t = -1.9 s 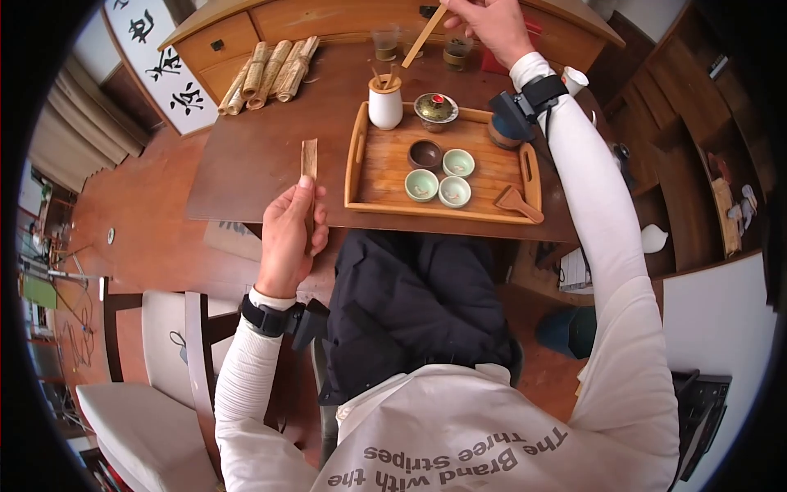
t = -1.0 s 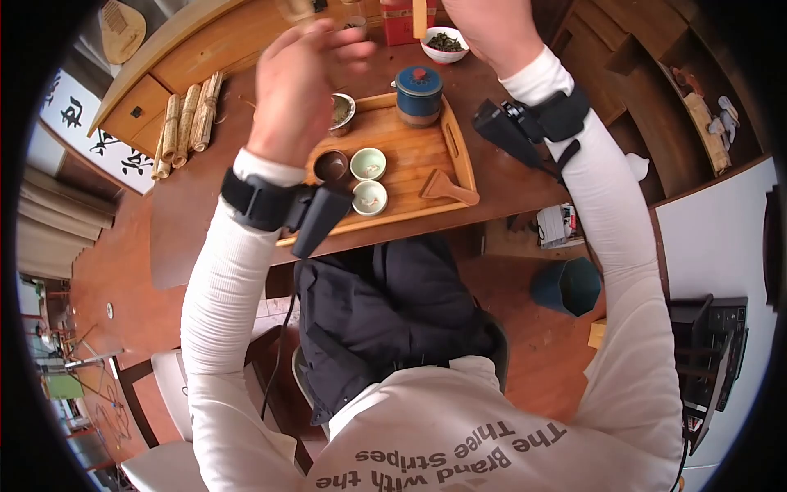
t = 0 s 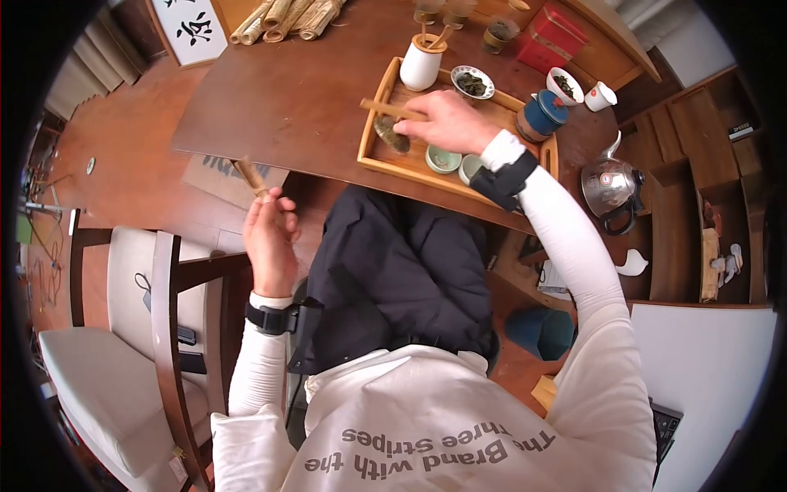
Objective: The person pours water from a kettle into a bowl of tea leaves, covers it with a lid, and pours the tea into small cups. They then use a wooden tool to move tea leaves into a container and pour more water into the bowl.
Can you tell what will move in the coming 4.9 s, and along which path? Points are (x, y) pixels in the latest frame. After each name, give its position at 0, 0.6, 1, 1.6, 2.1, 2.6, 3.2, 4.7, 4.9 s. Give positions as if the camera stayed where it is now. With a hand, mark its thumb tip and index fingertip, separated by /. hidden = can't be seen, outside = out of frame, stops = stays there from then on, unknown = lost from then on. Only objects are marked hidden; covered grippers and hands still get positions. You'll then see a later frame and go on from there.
bamboo tea scoop: (255, 181) (292, 183) (250, 213) (269, 336) (254, 290) (242, 234) (554, 4) (555, 71) (558, 62)
flat bamboo tea tongs: (396, 111) (379, 132) (507, 129) (510, 358) (528, 334) (545, 309) (638, 139) (582, 90) (591, 82)
left hand: (267, 195)/(277, 190) (302, 199)/(314, 197) (273, 225)/(284, 227) (274, 344)/(276, 351) (281, 276)/(285, 290) (256, 236)/(265, 245) (540, 4)/(530, 19) (552, 60)/(543, 61) (548, 48)/(542, 51)
right hand: (401, 128)/(409, 122) (391, 146)/(399, 132) (495, 146)/(496, 147) (496, 364)/(491, 368) (491, 324)/(490, 323) (533, 307)/(524, 312) (636, 163)/(632, 151) (591, 99)/(585, 100) (600, 92)/(595, 88)

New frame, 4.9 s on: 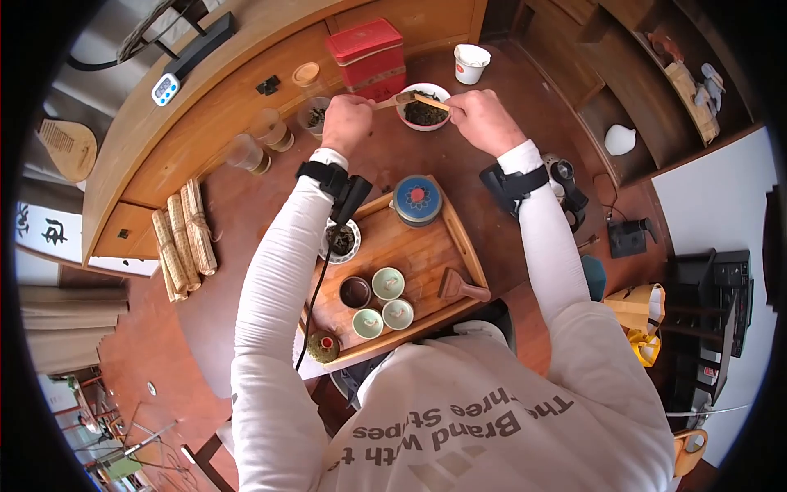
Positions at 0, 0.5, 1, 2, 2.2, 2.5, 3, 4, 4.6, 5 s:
bamboo tea scoop: (391, 102) (285, 182) (310, 252) (300, 256) (278, 237) (351, 221) (391, 246) (272, 220) (264, 233) (258, 240)
flat bamboo tea tongs: (437, 105) (352, 186) (363, 247) (355, 236) (371, 200) (370, 248) (372, 266) (241, 240) (264, 262) (264, 262)
left hand: (368, 102)/(367, 104) (254, 201)/(257, 205) (303, 273)/(302, 282) (283, 287)/(281, 285) (268, 289)/(282, 286) (342, 277)/(353, 267) (366, 307)/(365, 291) (303, 360)/(295, 352) (325, 363)/(308, 350) (331, 349)/(323, 338)
right hand: (455, 108)/(447, 106) (387, 197)/(375, 191) (385, 251)/(379, 249) (383, 239)/(371, 236) (405, 223)/(391, 211) (380, 262)/(367, 262) (367, 291)/(361, 277) (257, 265)/(255, 252) (275, 262)/(258, 245) (275, 315)/(270, 290)

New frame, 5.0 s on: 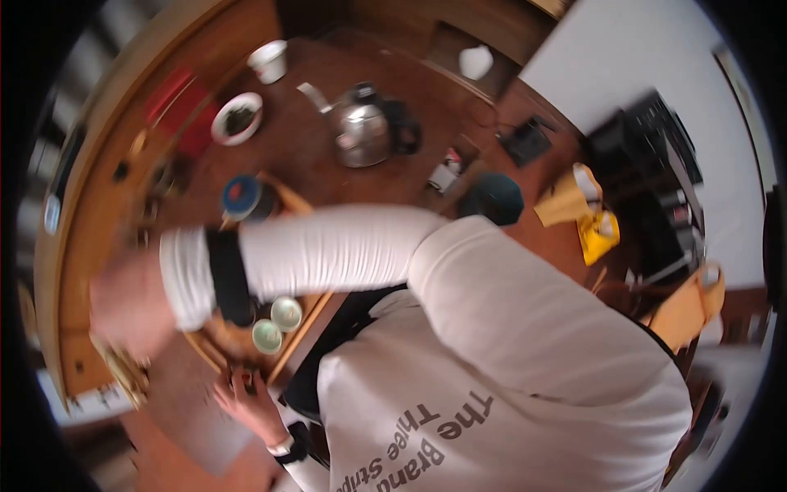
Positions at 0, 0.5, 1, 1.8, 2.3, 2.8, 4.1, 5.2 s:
green gaiwan lid with red knob: (246, 381) (220, 339) (194, 282) (206, 267) (207, 264) (205, 271) stops
left hand: (253, 378)/(239, 370) (255, 413)/(245, 409) (187, 283)/(178, 280) (205, 268)/(195, 266) (225, 270)/(187, 253) (209, 303)/(177, 296) (240, 360)/(237, 360) (240, 361)/(237, 362)
right hand: (143, 346)/(133, 325) (252, 455)/(237, 428) (289, 380)/(253, 363) (351, 189)/(354, 187) (354, 193)/(352, 193) (351, 193)/(351, 193) stops

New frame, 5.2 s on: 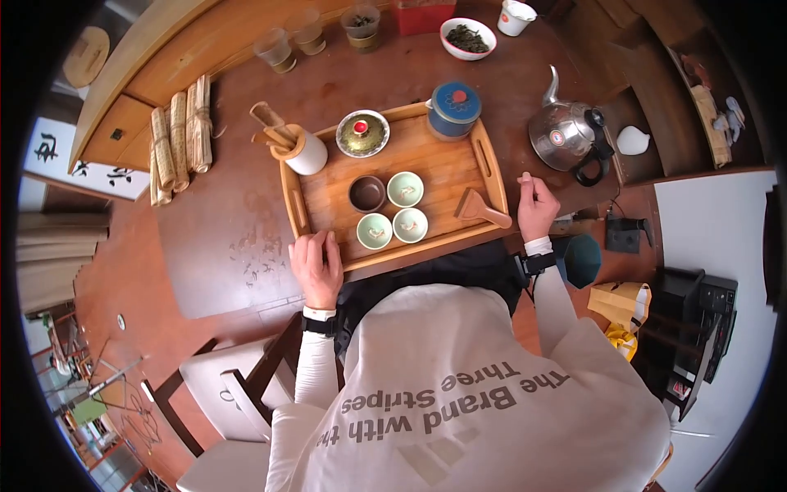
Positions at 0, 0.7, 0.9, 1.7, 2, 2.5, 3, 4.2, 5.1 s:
green gaiwan lid with red knob: (362, 133) (362, 133) (362, 133) (362, 133) (362, 133) (362, 133) (368, 130) (328, 216) (326, 215)
steel gooseneck kettle: (566, 135) (566, 135) (566, 135) (566, 135) (566, 136) (604, 134) (570, 152) (425, 151) (427, 141)
left hand: (329, 234)/(327, 234) (329, 234)/(327, 236) (330, 234)/(327, 236) (330, 234)/(329, 234) (329, 234)/(327, 235) (346, 198)/(334, 184) (366, 132)/(355, 131) (331, 228)/(316, 222) (330, 228)/(314, 222)
right hand: (525, 175)/(523, 178) (449, 131)/(467, 61) (443, 131)/(444, 65) (614, 162)/(626, 155) (591, 152)/(588, 155) (649, 163)/(638, 177) (661, 171)/(635, 164) (449, 101)/(458, 111) (449, 85)/(460, 95)

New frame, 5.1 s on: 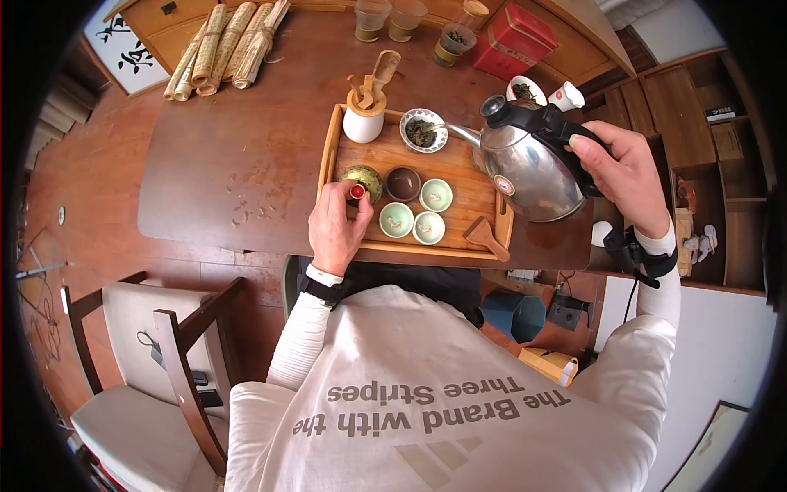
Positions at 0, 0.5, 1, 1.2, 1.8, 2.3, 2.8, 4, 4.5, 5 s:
green gaiwan lid with red knob: (360, 186) (360, 185) (362, 186) (361, 185) (364, 186) (366, 185) (433, 129) (428, 130) (425, 124) (422, 133)
steel gooseneck kettle: (531, 165) (526, 164) (519, 182) (561, 175) (581, 211) (562, 208) (570, 210) stops
left hand: (363, 198)/(354, 185) (362, 199)/(354, 186) (363, 198)/(355, 186) (364, 197)/(355, 186) (368, 197)/(359, 186) (368, 195)/(361, 185) (435, 128)/(434, 118) (436, 156)/(433, 125) (436, 150)/(426, 123) (434, 161)/(425, 132)
right hand: (575, 140)/(564, 147) (570, 139)/(563, 150) (589, 177)/(573, 181) (644, 200)/(621, 199) (614, 243)/(603, 243) (592, 239)/(584, 232) (547, 228)/(537, 234) (537, 227)/(529, 233) stops

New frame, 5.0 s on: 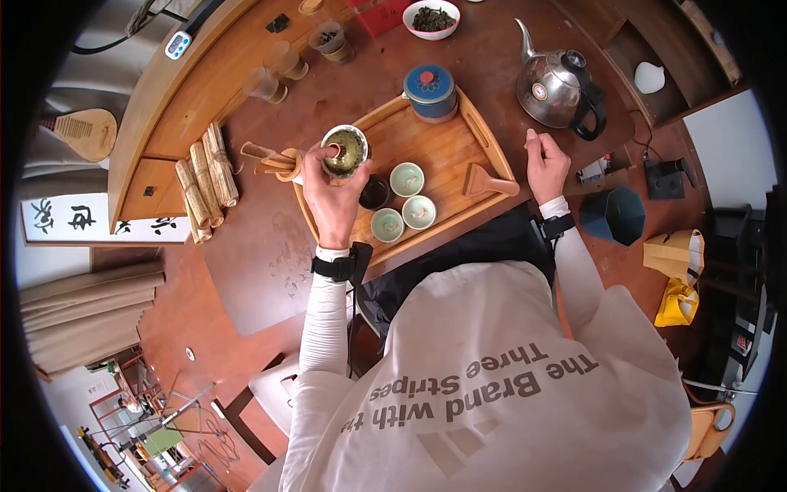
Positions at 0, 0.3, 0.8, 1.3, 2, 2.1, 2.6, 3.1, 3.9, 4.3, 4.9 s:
green gaiwan lid with red knob: (342, 150) (344, 157) (333, 201) (339, 197) (331, 190) (328, 189) (326, 189) (355, 171) (370, 164) stops
patterned white gaiwan bowl: (344, 150) (346, 158) (335, 205) (341, 199) (334, 193) (330, 192) (327, 192) (355, 174) (370, 165) stops
left hand: (366, 164)/(336, 152) (368, 172)/(336, 159) (352, 217)/(330, 199) (358, 215)/(344, 195) (350, 213)/(339, 188) (348, 213)/(336, 187) (347, 210)/(329, 187) (379, 193)/(352, 173) (386, 191)/(381, 167) stops

